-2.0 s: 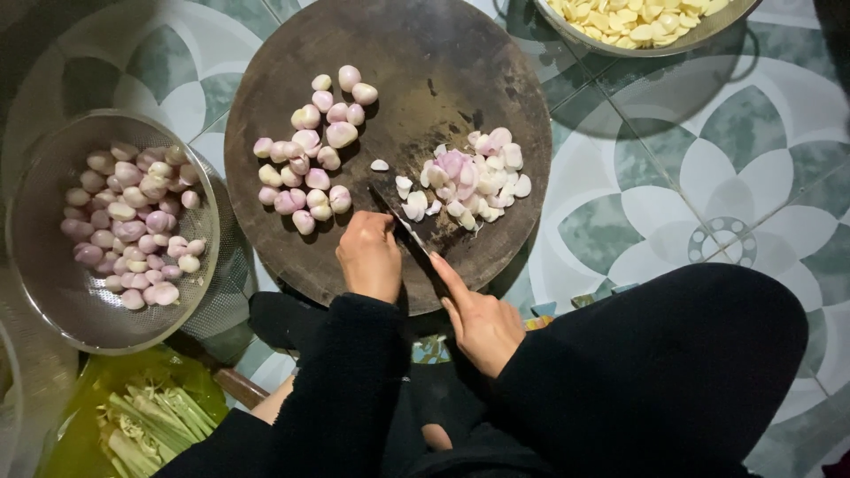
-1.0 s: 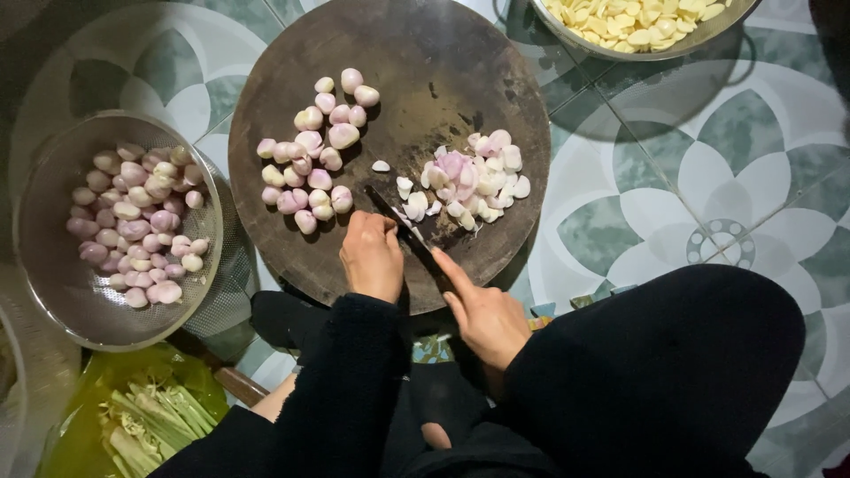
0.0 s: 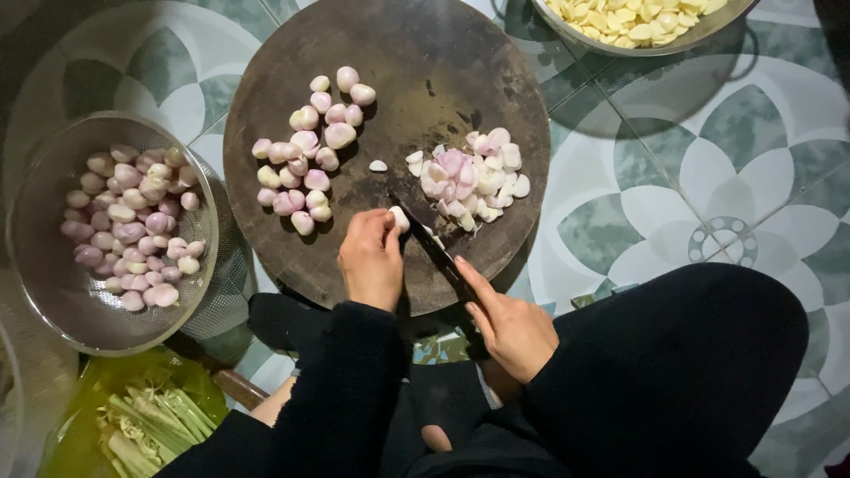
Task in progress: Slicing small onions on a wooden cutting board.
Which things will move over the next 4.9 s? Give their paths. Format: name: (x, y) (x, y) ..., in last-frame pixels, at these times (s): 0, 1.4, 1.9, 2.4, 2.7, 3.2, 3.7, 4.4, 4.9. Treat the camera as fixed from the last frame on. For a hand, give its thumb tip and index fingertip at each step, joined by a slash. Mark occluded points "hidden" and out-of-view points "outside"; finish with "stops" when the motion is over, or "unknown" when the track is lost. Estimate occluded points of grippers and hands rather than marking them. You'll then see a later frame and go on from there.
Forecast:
dark-bladed kitchen knife: (430, 242) (413, 227) (421, 236) (434, 247) (408, 227) (424, 245) (419, 237) (403, 225) (418, 243)
left hand: (400, 229)/(393, 220) (389, 229)/(396, 218) (390, 236)/(394, 219) (390, 236)/(394, 219) (389, 231)/(397, 223) (392, 231)/(394, 223) (386, 226)/(394, 219) stops
right hand: (474, 306)/(461, 257) (454, 303)/(443, 254) (467, 315)/(455, 267) (482, 323)/(468, 272) (443, 296)/(431, 250) (468, 319)/(452, 270) (460, 307)/(446, 258) (444, 295)/(434, 248) (470, 316)/(455, 266)

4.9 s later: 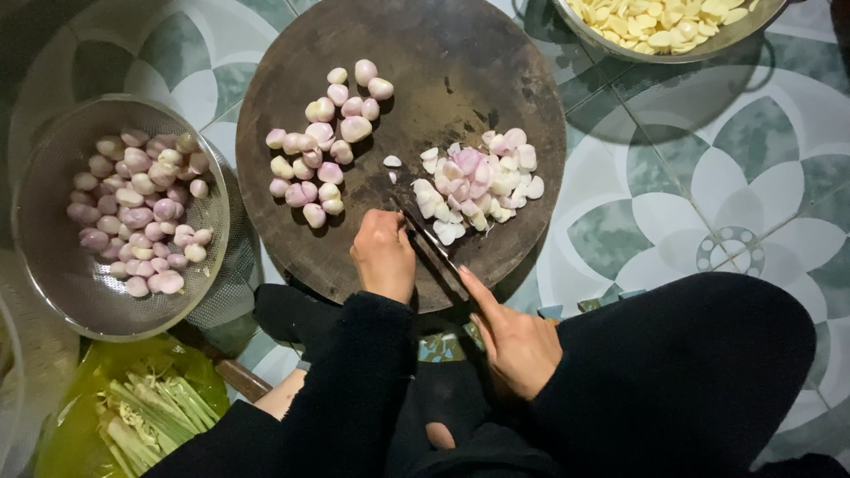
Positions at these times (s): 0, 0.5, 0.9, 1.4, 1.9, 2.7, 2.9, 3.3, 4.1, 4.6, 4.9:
dark-bladed kitchen knife: (432, 243) (414, 222) (449, 246) (430, 252) (444, 242) (441, 241) (444, 247) (425, 226) (436, 248) (434, 248) (413, 225)
peeled pale pink shallot: (328, 193) (328, 193) (336, 193) (379, 212) (397, 222) (408, 221) (409, 222) (407, 224) stops
small peeled shallot: (333, 206) (333, 206) (340, 207) hidden hidden (347, 230) stops
left hand: (396, 230)/(401, 221) (404, 229)/(403, 223) (351, 216)/(327, 194) (376, 233)/(370, 209) (403, 228)/(386, 227) (402, 228)/(406, 225) (399, 234)/(406, 222) (398, 231)/(404, 223) stops
right hand: (481, 318)/(468, 267) (458, 294)/(446, 245) (493, 310)/(478, 260) (481, 313)/(465, 265) (486, 307)/(474, 257) (487, 313)/(474, 263) (495, 320)/(477, 268) (471, 290)/(458, 246) (488, 318)/(468, 267) (483, 319)/(465, 266) (465, 293)/(448, 246)

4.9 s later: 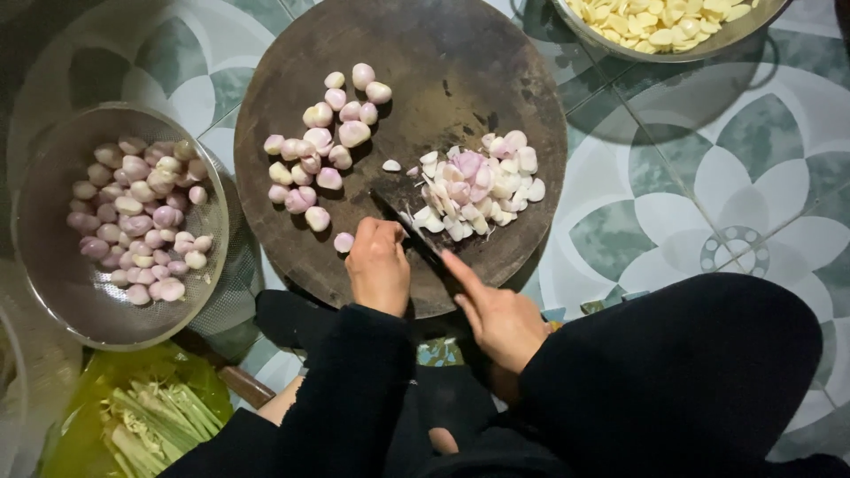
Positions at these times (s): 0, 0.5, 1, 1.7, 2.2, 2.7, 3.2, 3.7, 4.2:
dark-bladed kitchen knife: (412, 232) (412, 246) (445, 242) (443, 239) (444, 239) (428, 258) (424, 259) (417, 256) (442, 248)
left hand: (392, 238)/(400, 235) (391, 240)/(396, 239) (405, 242)/(396, 218) (414, 242)/(406, 217) (404, 234)/(394, 235) (389, 246)/(388, 239) (389, 247)/(392, 241) (386, 250)/(389, 240) (403, 240)/(395, 220)
right hand: (466, 300)/(448, 253) (461, 310)/(443, 263) (498, 313)/(480, 262) (494, 309)/(480, 258) (493, 309)/(479, 260) (476, 328)/(463, 275) (474, 330)/(462, 277) (464, 330)/(451, 279) (481, 322)/(476, 271)

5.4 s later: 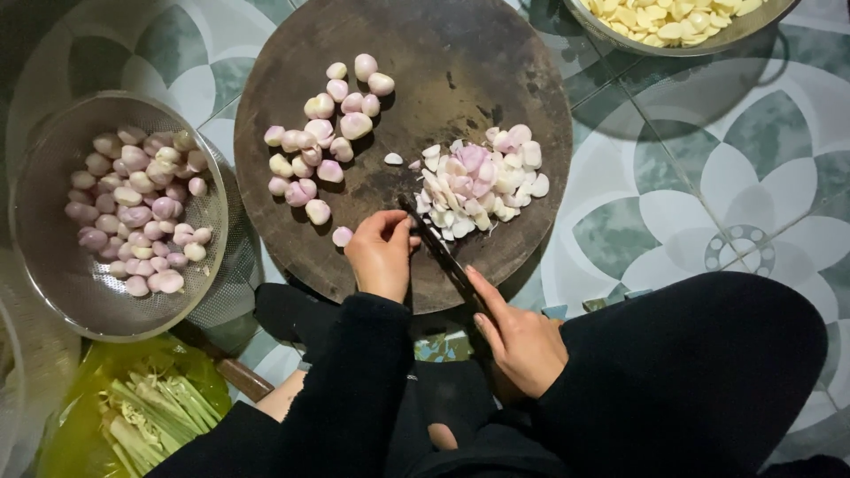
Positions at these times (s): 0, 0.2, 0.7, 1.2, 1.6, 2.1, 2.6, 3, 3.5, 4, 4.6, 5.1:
dark-bladed kitchen knife: (438, 248) (438, 249) (436, 247) (421, 232) (426, 256) (444, 244) (443, 247) (441, 238) stops
small peeled shallot: (343, 236) (343, 236) (343, 236) (343, 236) (371, 231) (411, 223) (412, 223) (411, 224) stops
left hand: (404, 228)/(406, 219) (401, 229)/(404, 221) (403, 233)/(405, 225) (405, 234)/(409, 227) (355, 243)/(355, 225) (418, 235)/(419, 227) (404, 232)/(409, 221) (405, 230)/(409, 223) (405, 234)/(412, 227) (403, 232)/(410, 228) stops
right hand: (482, 318)/(474, 266) (483, 318)/(473, 267) (483, 323)/(473, 270) (467, 306)/(454, 256) (483, 322)/(464, 272) (489, 310)/(476, 259) (492, 323)/(480, 273) (484, 304)/(473, 255) (485, 310)/(472, 257) (480, 306)/(468, 254) (488, 321)/(474, 270) (488, 315)/(475, 261)

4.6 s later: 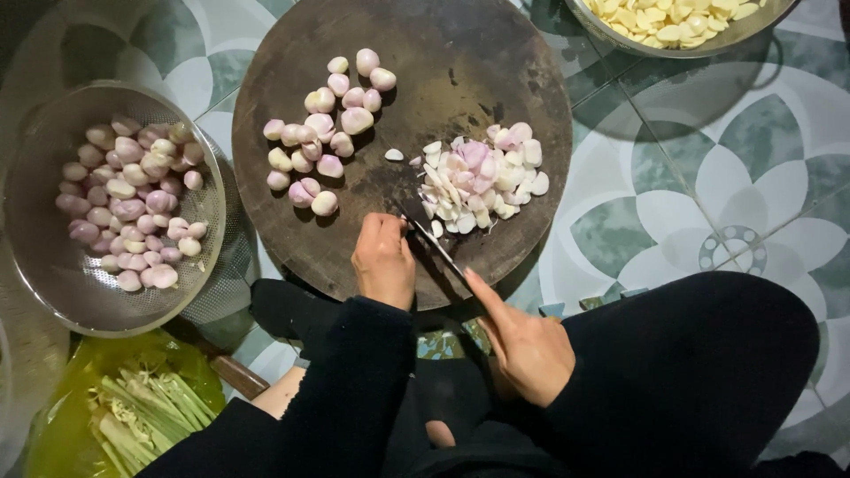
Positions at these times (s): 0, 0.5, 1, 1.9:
dark-bladed kitchen knife: (434, 244) (434, 243) (429, 242) (450, 231)
left hand: (397, 234)/(401, 226) (396, 237)/(402, 227) (396, 239)/(400, 226) (341, 215)/(332, 187)
right hand: (486, 322)/(472, 271) (486, 316)/(473, 262) (479, 318)/(468, 266) (496, 302)/(488, 252)

